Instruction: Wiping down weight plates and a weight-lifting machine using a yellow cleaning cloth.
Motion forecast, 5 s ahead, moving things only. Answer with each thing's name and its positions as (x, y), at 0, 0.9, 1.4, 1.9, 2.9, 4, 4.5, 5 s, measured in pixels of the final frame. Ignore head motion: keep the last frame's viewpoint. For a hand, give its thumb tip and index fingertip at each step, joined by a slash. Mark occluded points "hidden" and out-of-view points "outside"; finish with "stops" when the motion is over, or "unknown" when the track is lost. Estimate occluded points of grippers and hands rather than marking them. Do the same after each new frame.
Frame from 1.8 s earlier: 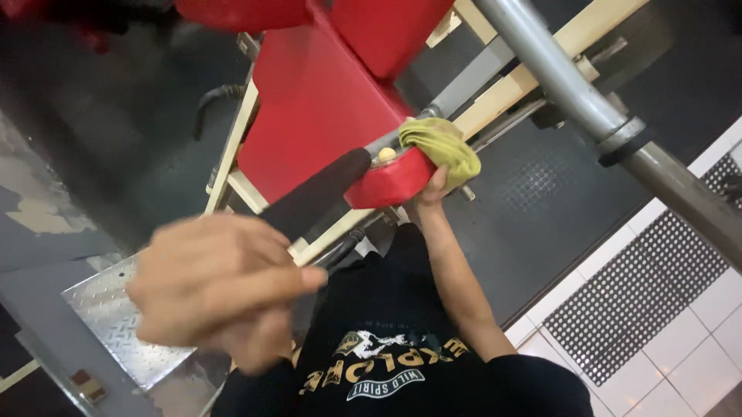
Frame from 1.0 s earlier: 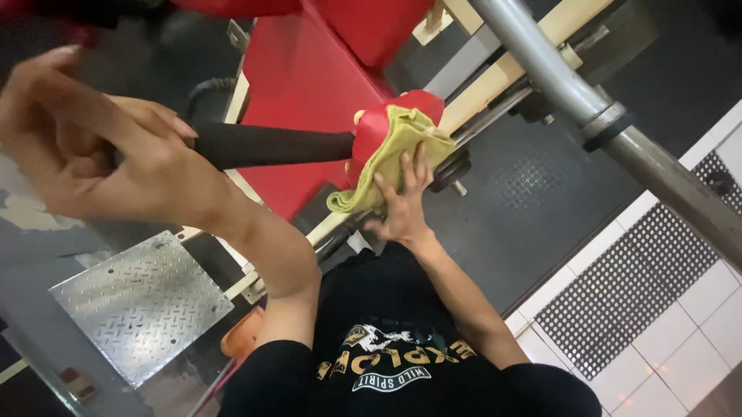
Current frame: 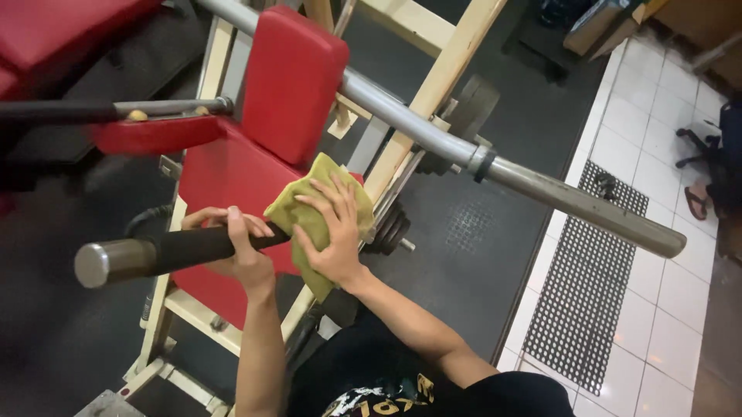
yellow cleaning cloth: (315, 218) (358, 202) (330, 222) (352, 188) (331, 227) (354, 219) (323, 225) (350, 212)
black-grip machine handle with red shoulder pad: (226, 242) (227, 245) (234, 237) (229, 234) (233, 230) (224, 226) stops
left hand: (236, 210)/(218, 209) (239, 215)/(223, 216) (246, 210)/(230, 211) (237, 206)/(225, 211) (219, 203)/(211, 210) (209, 202)/(204, 211) stops
right hand: (297, 227)/(301, 198) (353, 182)/(345, 172) (294, 240)/(302, 206) (357, 169)/(340, 162) (312, 262)/(303, 236) (347, 217)/(360, 177) (301, 261)/(299, 247) (331, 231)/(347, 210)

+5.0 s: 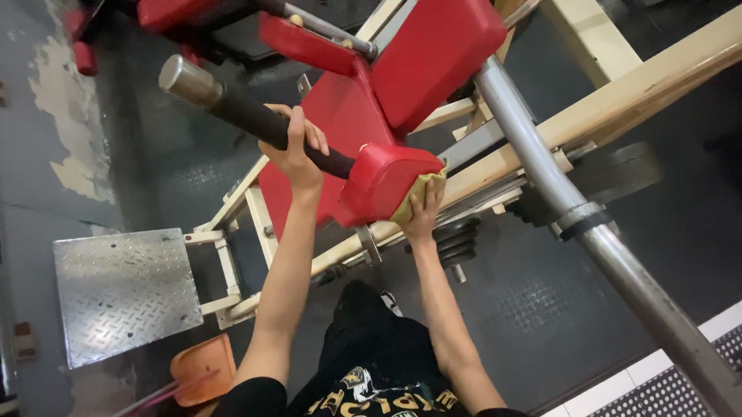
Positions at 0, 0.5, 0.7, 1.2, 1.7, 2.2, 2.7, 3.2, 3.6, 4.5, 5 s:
yellow cleaning cloth: (415, 197) (387, 178) (381, 179) (416, 189) (383, 180) (403, 173) (398, 170) (398, 173) (426, 189) (398, 181) (427, 188)
right hand: (389, 204)/(413, 193) (330, 202)/(336, 165) (348, 184)/(357, 150) (426, 143)/(413, 144) (383, 154)/(378, 136) (396, 179)/(418, 137) (413, 156)/(414, 127) (398, 161)/(404, 134) (441, 166)/(438, 145) (386, 172)/(393, 143) (446, 155)/(429, 150)

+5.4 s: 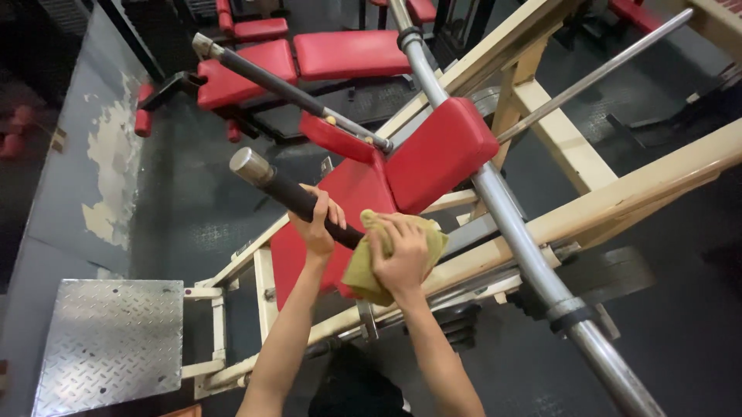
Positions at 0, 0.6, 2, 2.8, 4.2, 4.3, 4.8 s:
yellow cleaning cloth: (383, 255) (418, 242) (429, 245) (423, 243) (420, 246) (403, 246) (431, 245)
right hand: (380, 230)/(380, 219) (411, 220)/(409, 205) (437, 222)/(430, 217) (417, 232)/(421, 212) (408, 218)/(402, 211) (387, 224)/(385, 211) (426, 250)/(435, 220)

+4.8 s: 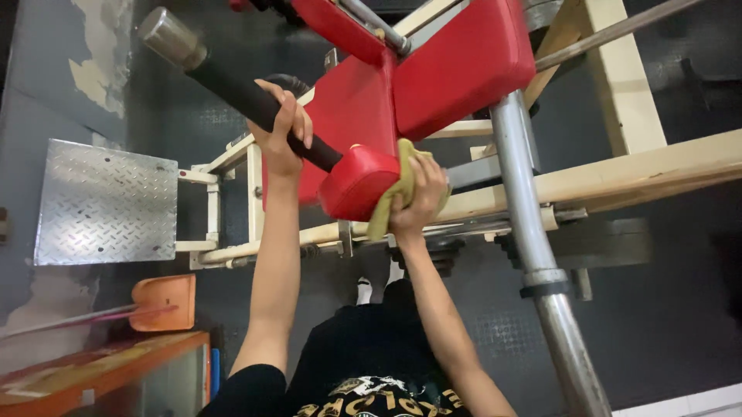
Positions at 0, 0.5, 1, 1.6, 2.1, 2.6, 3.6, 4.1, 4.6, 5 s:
yellow cleaning cloth: (400, 188) (397, 183) (377, 177) (370, 161) (390, 169) (406, 173) (408, 171) (396, 229) (462, 209) (430, 215)
black-grip machine handle with red shoulder pad: (288, 130) (291, 129) (271, 114) (273, 114) (278, 120) (271, 120) (271, 116) (272, 119) (294, 117) (260, 163)
left hand: (289, 99)/(280, 100) (296, 122)/(291, 136) (270, 78)/(273, 100) (272, 78)/(272, 101) (277, 90)/(281, 110) (269, 87)/(275, 106) (268, 86)/(270, 103) (281, 86)/(260, 78) (322, 107)/(305, 111) (285, 169)/(283, 160)
right hand: (392, 192)/(412, 159) (396, 168)/(401, 150) (350, 194)/(368, 155) (323, 172)/(350, 118) (370, 133)/(390, 95) (400, 170)/(423, 134) (410, 142)/(408, 131) (405, 206)/(401, 210) (479, 213)/(472, 203) (450, 216)/(436, 209)

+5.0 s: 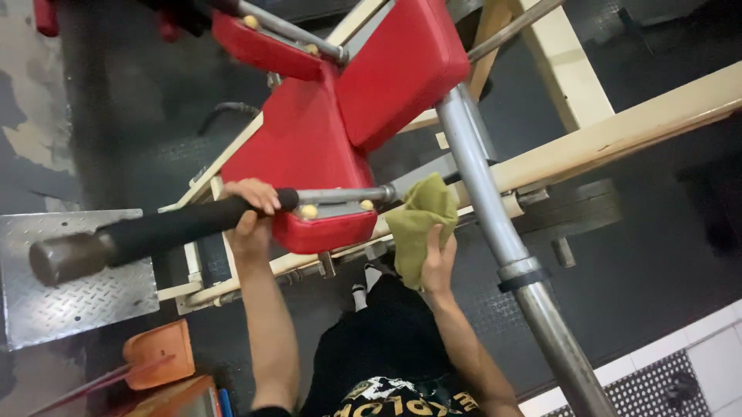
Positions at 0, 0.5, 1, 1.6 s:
yellow cleaning cloth: (420, 225) (384, 191) (285, 201) (327, 180)
black-grip machine handle with red shoulder pad: (232, 213) (218, 243) (209, 242) (209, 222)
left hand: (259, 215)/(256, 203) (250, 241)/(241, 239) (237, 247)/(230, 246) (233, 224)/(230, 227)
right hand: (440, 224)/(425, 216) (405, 221)/(410, 200) (262, 227)/(263, 189) (319, 155)/(319, 133)

